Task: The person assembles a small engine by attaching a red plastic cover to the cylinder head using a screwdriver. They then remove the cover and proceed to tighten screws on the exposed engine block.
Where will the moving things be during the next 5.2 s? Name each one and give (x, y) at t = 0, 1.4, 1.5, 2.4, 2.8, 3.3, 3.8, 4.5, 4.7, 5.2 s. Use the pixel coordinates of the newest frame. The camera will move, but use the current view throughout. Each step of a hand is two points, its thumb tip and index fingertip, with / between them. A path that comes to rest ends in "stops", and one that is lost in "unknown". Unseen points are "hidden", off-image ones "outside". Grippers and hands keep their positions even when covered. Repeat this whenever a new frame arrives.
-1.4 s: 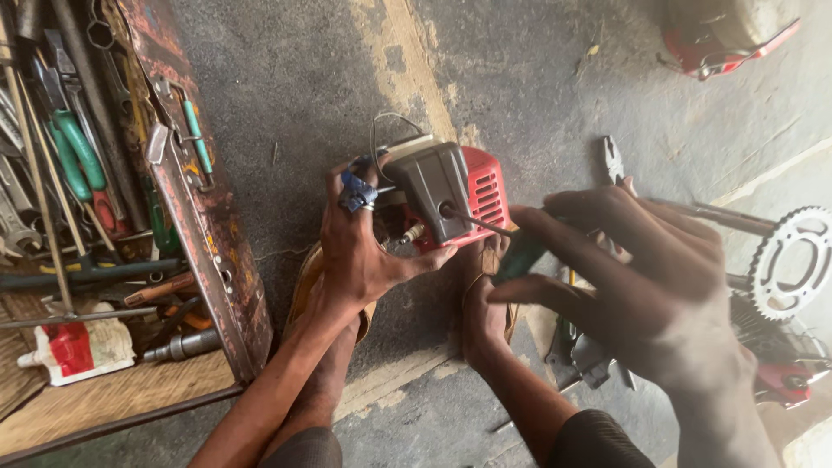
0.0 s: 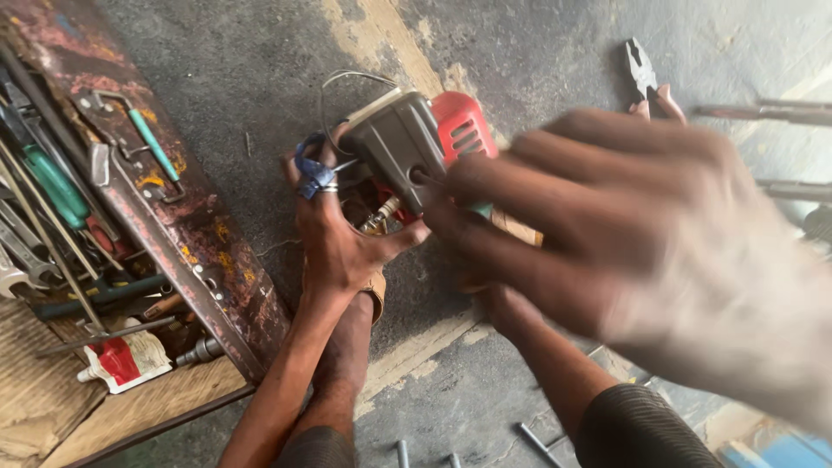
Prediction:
small engine with grey cover and red vented shroud: (406, 153) (412, 166) (413, 166) (408, 165) (405, 160) (387, 167) (376, 161) (372, 163) (380, 160) (379, 167)
green T-handle key: (478, 208) (507, 234) (506, 245) (461, 253) (502, 247) (437, 244) hidden hidden hidden (468, 272)
left hand: (428, 228)/(335, 133) (435, 232)/(342, 126) (435, 230)/(342, 127) (433, 228)/(338, 131) (435, 230)/(338, 125) (397, 220)/(336, 125) (401, 205)/(340, 126) (357, 152)/(327, 149) (346, 153)/(312, 144) (392, 207)/(341, 139)
right hand: (466, 245)/(432, 210) (531, 285)/(488, 221) (523, 284)/(491, 216) (445, 245)/(403, 191) (483, 236)/(463, 204) (448, 264)/(399, 215) (454, 236)/(414, 192) (448, 281)/(432, 232) (435, 216)/(430, 146) (466, 307)/(414, 244)

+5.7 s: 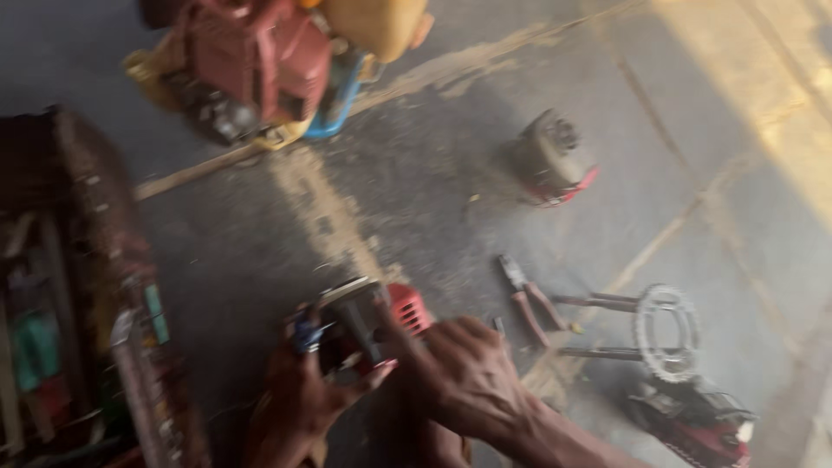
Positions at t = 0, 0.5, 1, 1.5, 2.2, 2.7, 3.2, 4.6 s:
small engine with grey cover and red vented shroud: (360, 329) (370, 320) (362, 319) (361, 325) (370, 316) (364, 314) stops
green T-handle key: hidden hidden hidden hidden (426, 348) (423, 361) (419, 374) hidden
right hand: (412, 359)/(386, 310) (417, 354)/(383, 313) (400, 357)/(386, 365) (402, 349)/(409, 335) (386, 356)/(427, 327) (394, 330)/(384, 335) (397, 370)/(404, 335) (422, 350)/(407, 350)

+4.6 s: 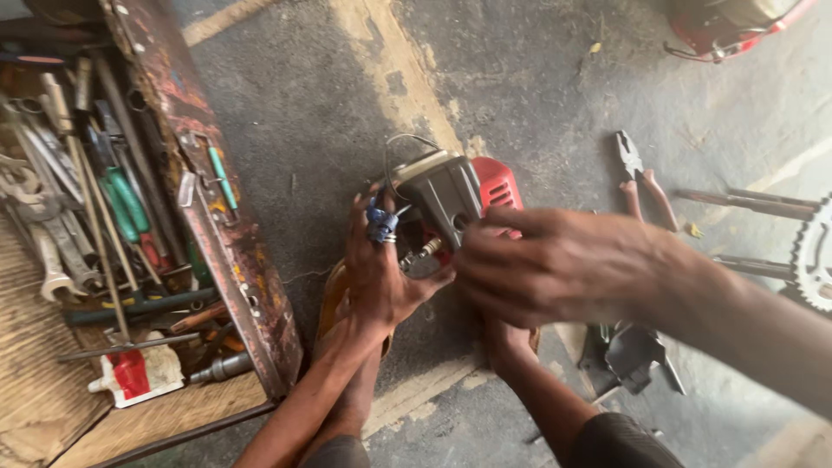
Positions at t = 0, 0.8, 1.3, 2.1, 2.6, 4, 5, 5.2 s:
small engine with grey cover and red vented shroud: (445, 205) (475, 211) (478, 215) (491, 214) (502, 206) (493, 207) (501, 202) (498, 200)
green T-handle key: hidden (567, 274) (571, 294) (584, 261) (574, 236) (588, 288) (587, 288) (565, 294)
left hand: (461, 273)/(385, 186) (453, 266)/(431, 196) (469, 274)/(442, 216) (469, 271)/(454, 211) (466, 260)/(477, 189) (454, 255)/(463, 200) (437, 252)/(478, 222) (445, 228)/(485, 202)
right hand: (507, 263)/(489, 260) (550, 219)/(585, 254) (555, 298)/(535, 255) (576, 246)/(613, 189) (579, 291)/(562, 275) (570, 245)/(590, 276) (561, 253)/(584, 264) (555, 277)/(567, 258)

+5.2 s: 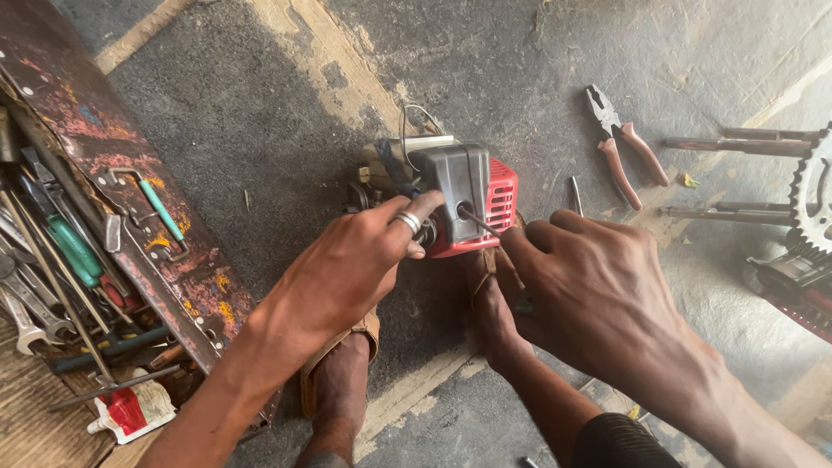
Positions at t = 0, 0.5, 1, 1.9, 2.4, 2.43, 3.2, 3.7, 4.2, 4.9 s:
small engine with grey cover and red vented shroud: (446, 195) (459, 197) (465, 204) (457, 201) (461, 207) (461, 207) (449, 201) (467, 201) (468, 171) (475, 163)
green T-handle key: (524, 292) (539, 281) (581, 238) (561, 254) (615, 169) (603, 164) (517, 151) (519, 151) (578, 20) (578, 20)
pliers with pink handles: (620, 143) (620, 143) (620, 143) (620, 143) (620, 143) (620, 143) (620, 143) (620, 143) (613, 125) (538, 262)
left hand: (393, 234)/(432, 199) (399, 242)/(478, 181) (407, 244)/(484, 174) (400, 253)/(469, 177) (399, 260)/(487, 189) (397, 259)/(487, 188) (396, 257)/(485, 185) (386, 248)/(489, 182) (452, 249)/(486, 145) (505, 177)/(494, 125)
right hand: (513, 274)/(523, 252) (562, 277)/(511, 242) (531, 241)/(526, 225) (514, 246)/(505, 269) (561, 172)/(544, 184) (556, 163)/(538, 175) (502, 155)/(497, 150) (510, 148)/(507, 136) (620, 185)/(625, 128) (546, 279)/(550, 253)

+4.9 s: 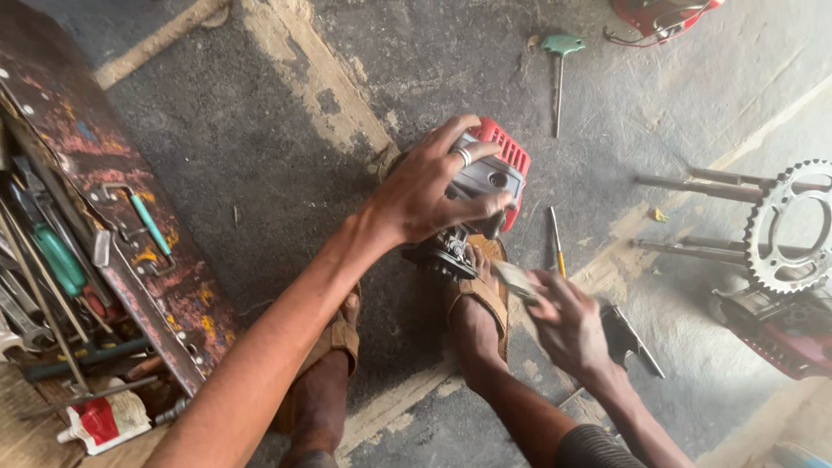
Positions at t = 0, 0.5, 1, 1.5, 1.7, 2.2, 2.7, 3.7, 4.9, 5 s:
small engine with grey cover and red vented shroud: (465, 192) (466, 193) (476, 187) (436, 122) (406, 79) (356, 116) (341, 31) stops
pliers with pink handles: (526, 289) (512, 391) (589, 269) (609, 229) (611, 224) (629, 217) (605, 226) stops
small engine with bright red cover: (663, 16) (663, 16) (663, 16) (663, 16) (663, 16) (663, 16) (663, 16) (602, 133) (379, 217) (381, 221)
left hand: (494, 209)/(484, 154) (490, 206)/(489, 151) (495, 157)/(494, 144) (450, 119)/(388, 69) (382, 69)/(316, 35) (303, 50)/outside (406, 134)/(438, 48) (413, 219)/(400, 170) (403, 273)/(304, 186) (398, 275)/(314, 185)
right hand: (535, 304)/(538, 278) (526, 331)/(530, 308) (586, 281)/(586, 272) (587, 247)/(607, 249) (586, 248)/(627, 230) (586, 285)/(604, 226) (611, 162)/(624, 113) (560, 204)/(554, 190) (455, 195)/(449, 176) (465, 185)/(446, 177)

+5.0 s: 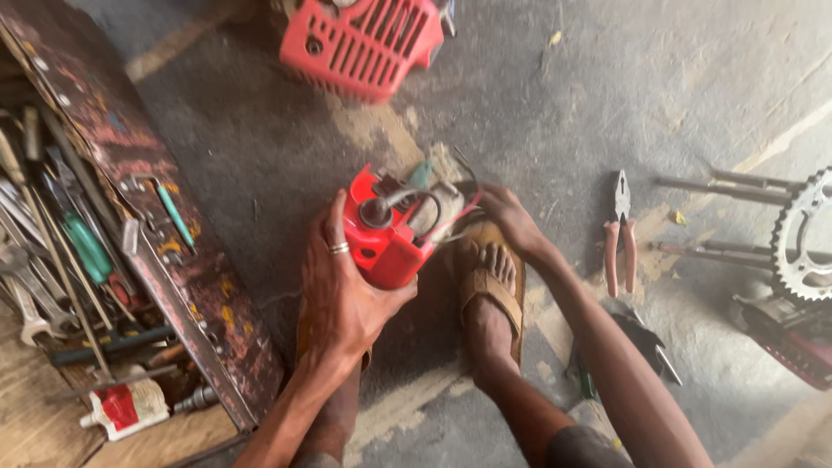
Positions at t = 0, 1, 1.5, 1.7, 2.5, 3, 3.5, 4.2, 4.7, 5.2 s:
small engine with bright red cover: (399, 224) (377, 213) (427, 220) (426, 219) (349, 245) (325, 255) (314, 258) (318, 260) (332, 256) (325, 269)
screwdriver with green handle and yellow shaft: (581, 371) (581, 371) (581, 371) (581, 371) (605, 301) (502, 247) (423, 235) (405, 245) (339, 309) (261, 333)
left hand: (414, 277)/(338, 186) (390, 277)/(347, 165) (420, 280)/(418, 175) (421, 272)/(403, 165) (424, 266)/(393, 165) (422, 268)/(393, 165) (421, 266)/(398, 166) (426, 269)/(399, 166) (425, 263)/(384, 159) (432, 273)/(385, 164)
right hand: (481, 193)/(461, 184) (475, 218)/(473, 206) (617, 279)/(619, 270) (607, 356)/(612, 344) (632, 347)/(624, 292) (503, 226)/(508, 193) (494, 185)/(563, 145) (484, 190)/(522, 166) (388, 292)/(393, 281) (232, 287)/(334, 291)

